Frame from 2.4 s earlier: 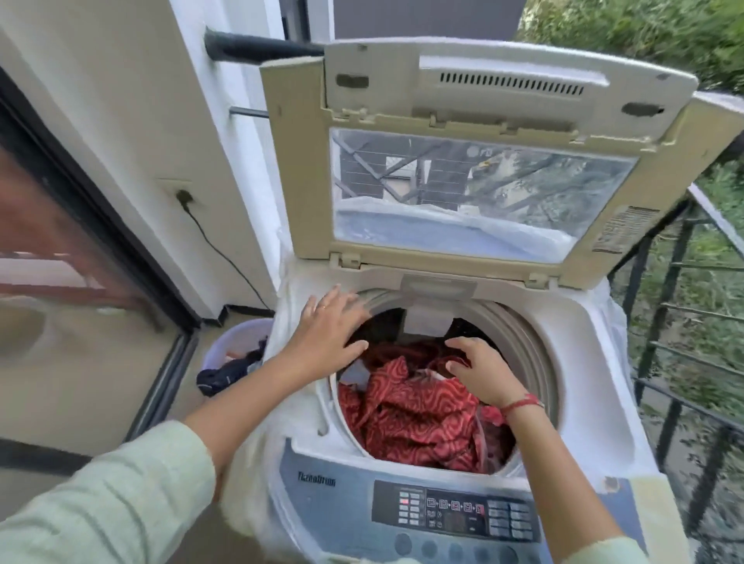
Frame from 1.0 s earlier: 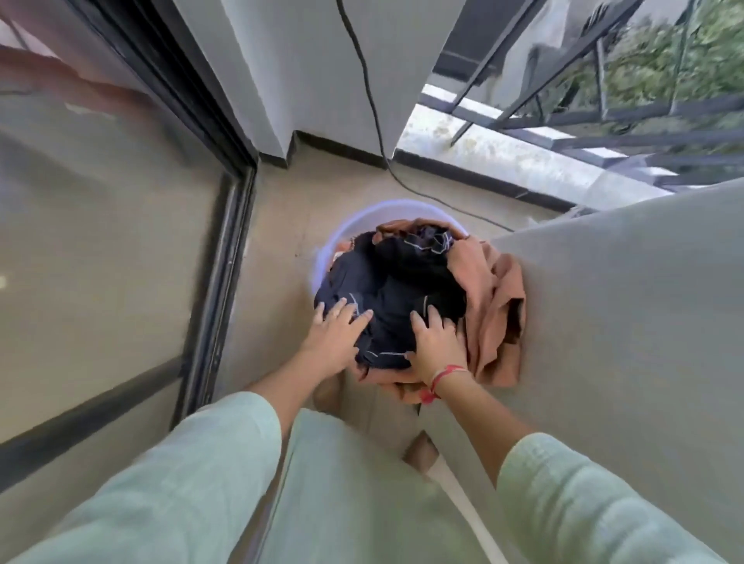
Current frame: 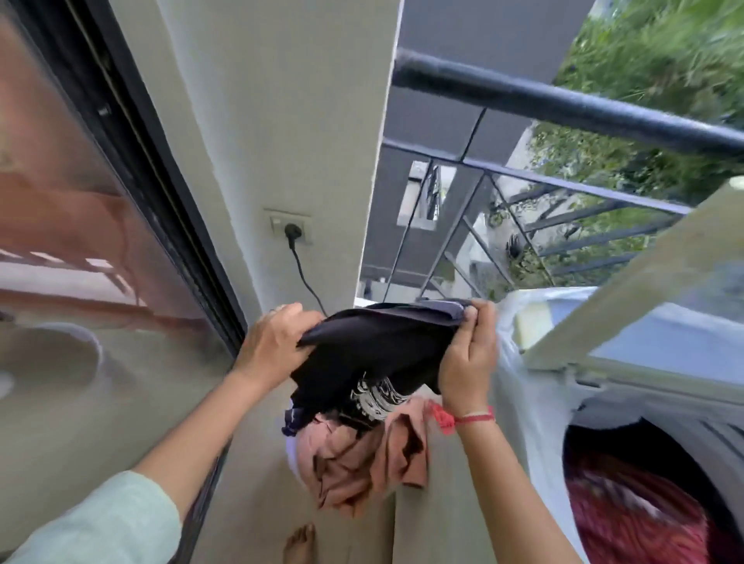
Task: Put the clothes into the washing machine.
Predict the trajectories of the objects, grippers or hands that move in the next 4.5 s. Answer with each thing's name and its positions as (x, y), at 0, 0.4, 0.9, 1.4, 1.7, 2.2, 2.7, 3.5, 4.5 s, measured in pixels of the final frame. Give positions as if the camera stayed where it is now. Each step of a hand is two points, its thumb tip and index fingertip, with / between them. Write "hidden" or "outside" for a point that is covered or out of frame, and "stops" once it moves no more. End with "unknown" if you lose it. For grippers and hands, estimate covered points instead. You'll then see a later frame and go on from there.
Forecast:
black printed T-shirt: (370, 361) (568, 432) outside outside outside outside (700, 544) (599, 537) (653, 549)
left hand: (319, 334)/(320, 320) (527, 284)/(527, 265) outside outside (727, 340)/outside (640, 498)/(667, 505) (595, 551)/(562, 523) outside/(546, 480) (661, 544)/(633, 496)
right hand: (471, 304)/(455, 307) (663, 454)/(691, 407) outside outside outside outside outside (616, 563)/(609, 488) (672, 516)/(651, 484)

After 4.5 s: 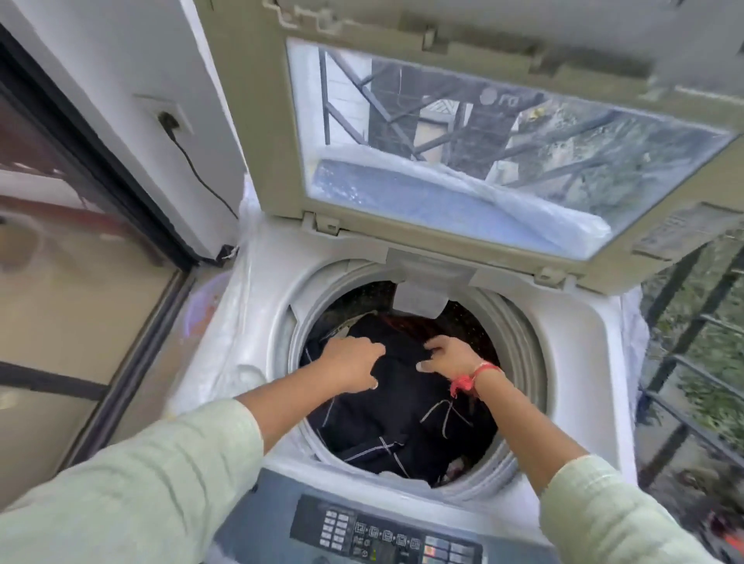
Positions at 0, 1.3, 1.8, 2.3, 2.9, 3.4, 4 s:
large salmon-pink cloth: (91, 365) (91, 365) (215, 300) (191, 286) (132, 221) (176, 189) (304, 321)
left hand: (376, 377)/(380, 345) (130, 343)/(137, 324) (233, 353)/(238, 321) (201, 339)/(204, 328) (181, 311)/(176, 277) (203, 274)/(195, 196) (238, 182)/(264, 155)
right hand: (414, 366)/(424, 348) (202, 315)/(222, 293) (260, 324)/(263, 311) (238, 312)/(239, 313) (205, 190)/(196, 171) outside (632, 328)/(658, 318)

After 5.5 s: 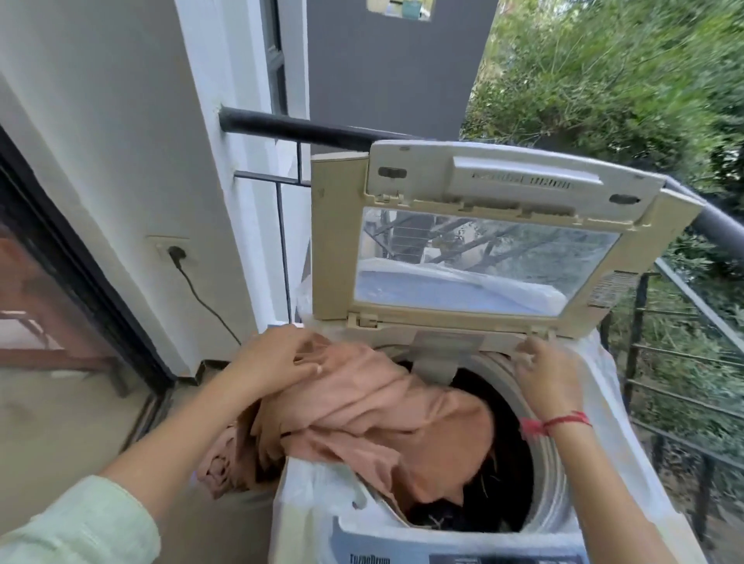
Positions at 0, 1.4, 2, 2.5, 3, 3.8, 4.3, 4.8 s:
large salmon-pink cloth: (366, 419) (404, 429) (367, 416) (483, 366) (365, 431) (362, 419) (402, 440) (358, 477)
left hand: (323, 365)/(320, 353) (400, 398)/(388, 348) (230, 383)/(240, 380) (469, 367)/(485, 319) (257, 461)/(248, 374) (257, 424)/(275, 381) (472, 483)/(449, 395) (263, 533)/(276, 414)
right hand: (515, 364)/(515, 355) (482, 423)/(483, 400) (289, 396)/(288, 378) (585, 330)/(590, 321) (361, 404)/(375, 334) (389, 397)/(381, 391) (505, 441)/(518, 403) (311, 483)/(324, 373)

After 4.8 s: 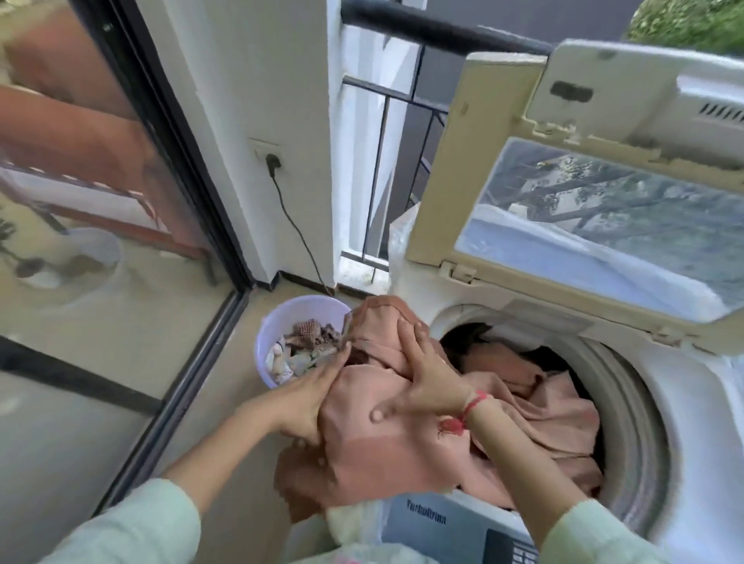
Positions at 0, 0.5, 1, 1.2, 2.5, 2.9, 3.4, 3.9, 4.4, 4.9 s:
large salmon-pink cloth: (413, 424) (469, 403) (504, 428) (498, 431) (491, 440) (489, 424) stops
brown checkered cloth: (307, 334) (307, 334) (307, 334) (307, 334) (307, 334) (307, 334) (307, 334) (307, 334) (311, 331) (313, 313)
left hand: (320, 446)/(348, 345) (406, 364)/(444, 328) (457, 404)/(456, 390) (493, 378)/(492, 359) (485, 407)/(477, 371) (274, 330)/(267, 316) (216, 325)/(218, 304) (277, 346)/(284, 336) (300, 336)/(310, 327) (285, 317)/(290, 313)
right hand: (377, 423)/(403, 318) (522, 424)/(521, 379) (587, 449)/(578, 424) (576, 411)/(573, 377) (527, 406)/(525, 375) (356, 354)/(355, 322) (283, 324)/(283, 314) (320, 355)/(324, 347) (328, 364)/(342, 353) (327, 342)/(336, 323)

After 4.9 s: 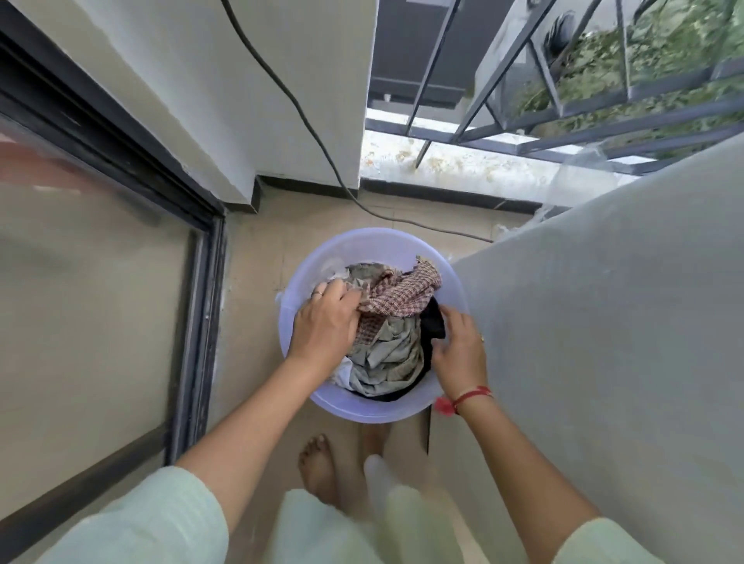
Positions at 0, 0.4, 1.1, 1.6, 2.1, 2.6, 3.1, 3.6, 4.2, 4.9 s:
brown checkered cloth: (395, 294) (399, 367) hidden hidden hidden outside outside outside stops
left hand: (343, 316)/(350, 306) (375, 332)/(335, 309) unknown
right hand: (433, 340)/(440, 299) (503, 335)/(479, 308) unknown

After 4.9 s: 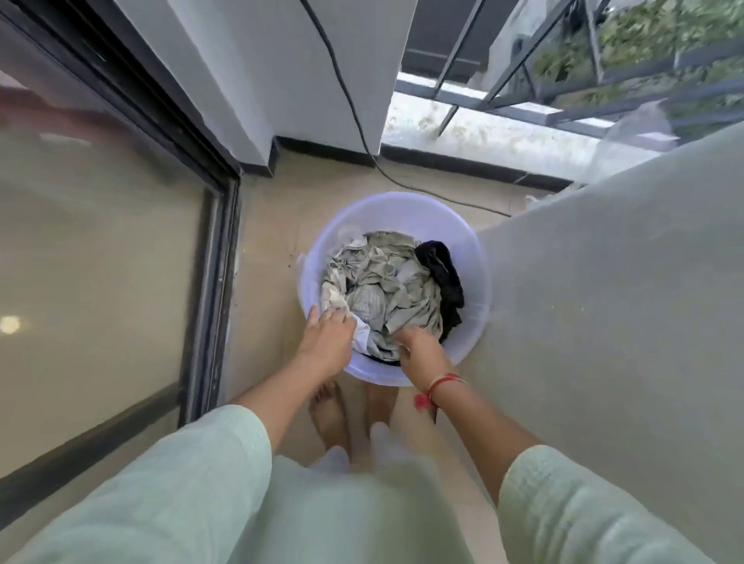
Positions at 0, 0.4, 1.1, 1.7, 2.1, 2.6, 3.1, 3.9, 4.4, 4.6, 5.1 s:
white cloth: (352, 326) (355, 324) (363, 330) (382, 360) (414, 456) hidden hidden hidden hidden hidden hidden
left hand: (345, 337)/(349, 318) (337, 327)/(338, 310) (319, 374)/(319, 300) (335, 373)/(341, 303) (321, 412)/(308, 331) outside unknown
right hand: (407, 349)/(397, 345) (369, 326)/(365, 323) (407, 366)/(401, 371) (433, 424)/(429, 422) outside unknown

